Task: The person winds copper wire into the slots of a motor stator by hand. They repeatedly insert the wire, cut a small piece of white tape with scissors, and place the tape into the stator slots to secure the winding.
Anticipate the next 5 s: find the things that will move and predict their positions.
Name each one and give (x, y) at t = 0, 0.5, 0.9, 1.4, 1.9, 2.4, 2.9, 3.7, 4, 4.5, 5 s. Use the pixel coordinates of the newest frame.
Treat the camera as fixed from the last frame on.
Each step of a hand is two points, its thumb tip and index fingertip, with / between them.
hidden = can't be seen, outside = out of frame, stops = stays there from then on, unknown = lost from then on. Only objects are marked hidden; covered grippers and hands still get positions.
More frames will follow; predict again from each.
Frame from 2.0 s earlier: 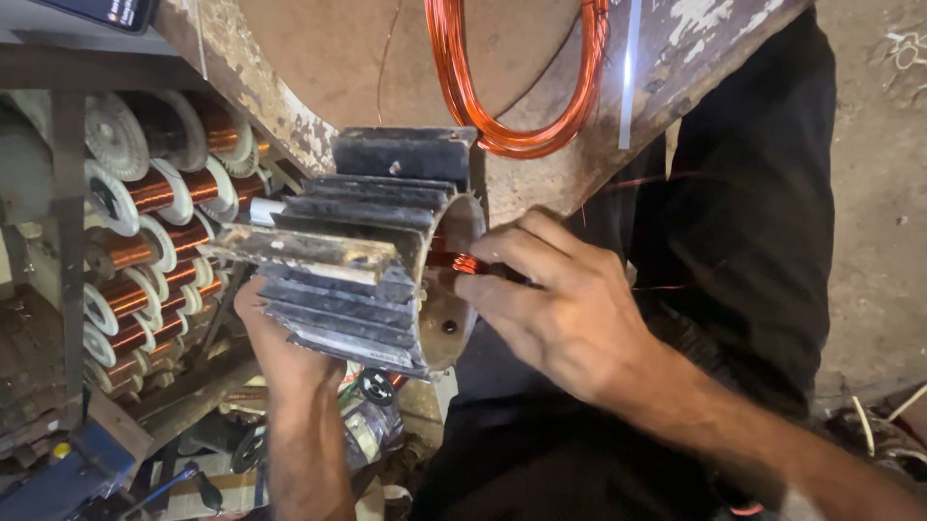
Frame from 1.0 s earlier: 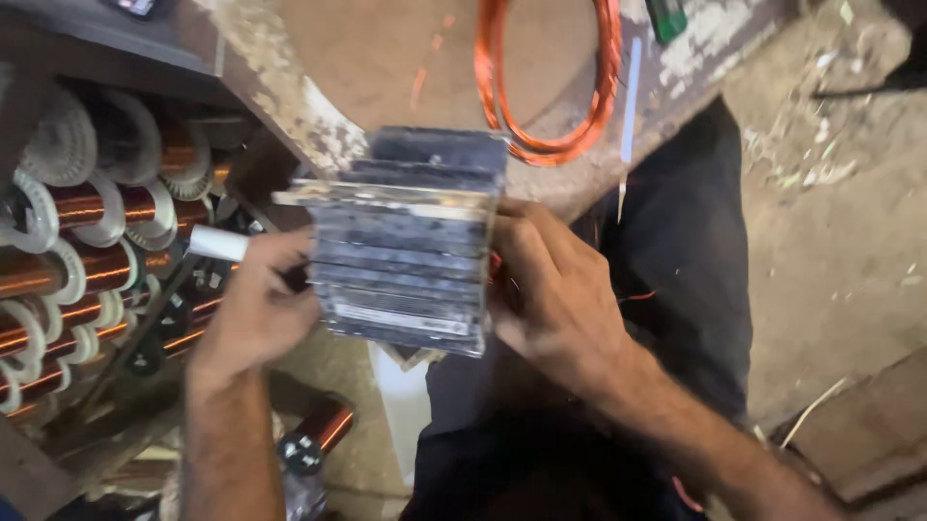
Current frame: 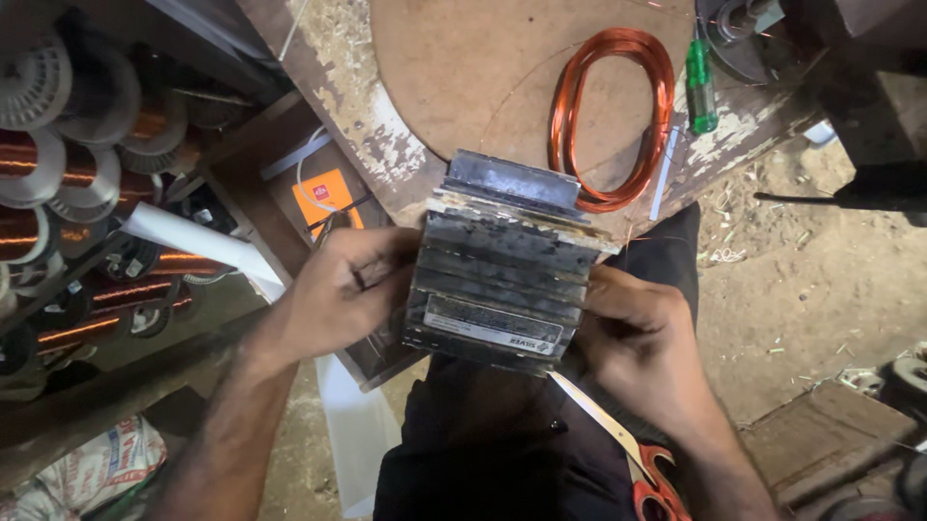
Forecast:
finned metal motor stator housing: (501, 269) (491, 271) (489, 293) (474, 281) (485, 285) (474, 285) (487, 286) (490, 281) stops
copper wire winding bundle: hidden hidden hidden (553, 301) (570, 291) hidden hidden hidden hidden hidden hidden
left hand: (409, 282)/(429, 265) (413, 324)/(415, 293) (410, 324)/(414, 294) (423, 283)/(423, 263) (447, 270)/(405, 210) (455, 271)/(441, 204) (444, 306)/(450, 255) (432, 305)/(442, 259) (435, 289)/(438, 217) (418, 300)/(424, 224) (420, 280)/(428, 246)
right hand: (572, 316)/(546, 289) (547, 345)/(536, 316) (543, 349)/(522, 310) (556, 314)/(608, 236) (555, 298)/(593, 234) (546, 325)/(538, 291) (550, 323)/(543, 290) (545, 315)/(541, 287) (534, 309)/(540, 285) (549, 316)/(528, 272) (541, 314)/(533, 283)

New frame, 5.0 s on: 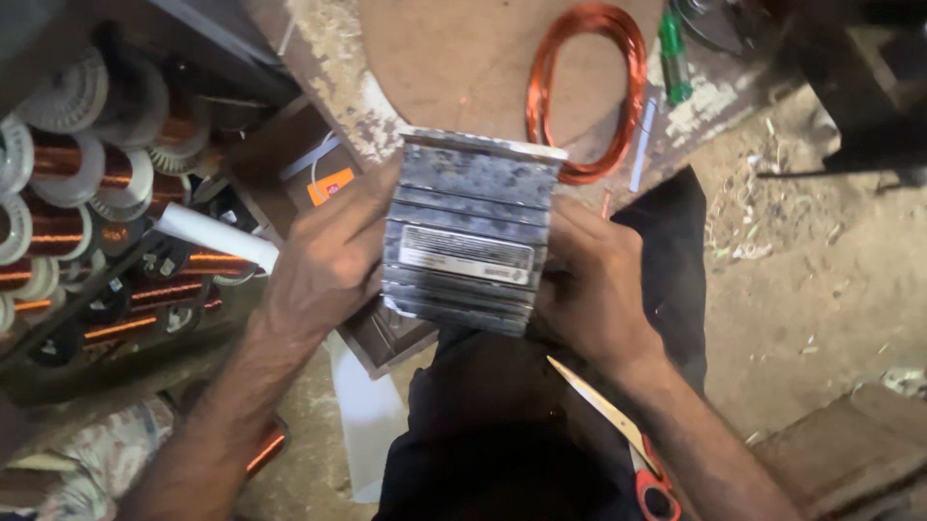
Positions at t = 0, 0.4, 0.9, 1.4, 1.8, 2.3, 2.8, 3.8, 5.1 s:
finned metal motor stator housing: (469, 232) (461, 221) (454, 213) (435, 209) (444, 213) (437, 206) (439, 214) (437, 206) (447, 201)
left hand: (401, 239)/(405, 202) (425, 240)/(433, 199) (437, 209)/(409, 148) (402, 190)/(381, 128) (427, 198)/(397, 135) (410, 214)/(416, 180) (416, 206)/(414, 164) (432, 187)/(386, 135) (406, 151)/(410, 135)
right hand: (517, 261)/(502, 223) (527, 248)/(524, 215) (531, 246)/(533, 225) (511, 249)/(514, 220) (517, 258)/(517, 229) (521, 237)/(517, 217) (516, 232)/(512, 209) (508, 240)/(511, 219) (537, 222)/(528, 201)

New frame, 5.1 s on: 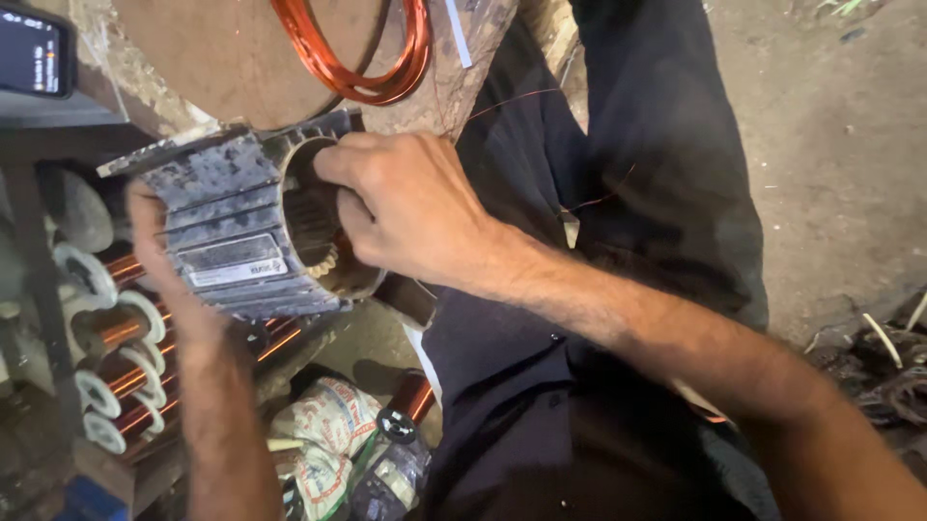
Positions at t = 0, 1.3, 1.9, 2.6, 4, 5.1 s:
finned metal motor stator housing: (253, 220) (426, 198) (458, 171) (443, 175) (441, 181) (364, 191)
left hand: (198, 191)/(200, 170) (464, 285)/(451, 276) (467, 271)/(432, 255) (457, 268)/(417, 257) (446, 264)/(422, 255) (414, 277)/(397, 272)
right hand: (353, 191)/(329, 176) outside outside outside outside unknown

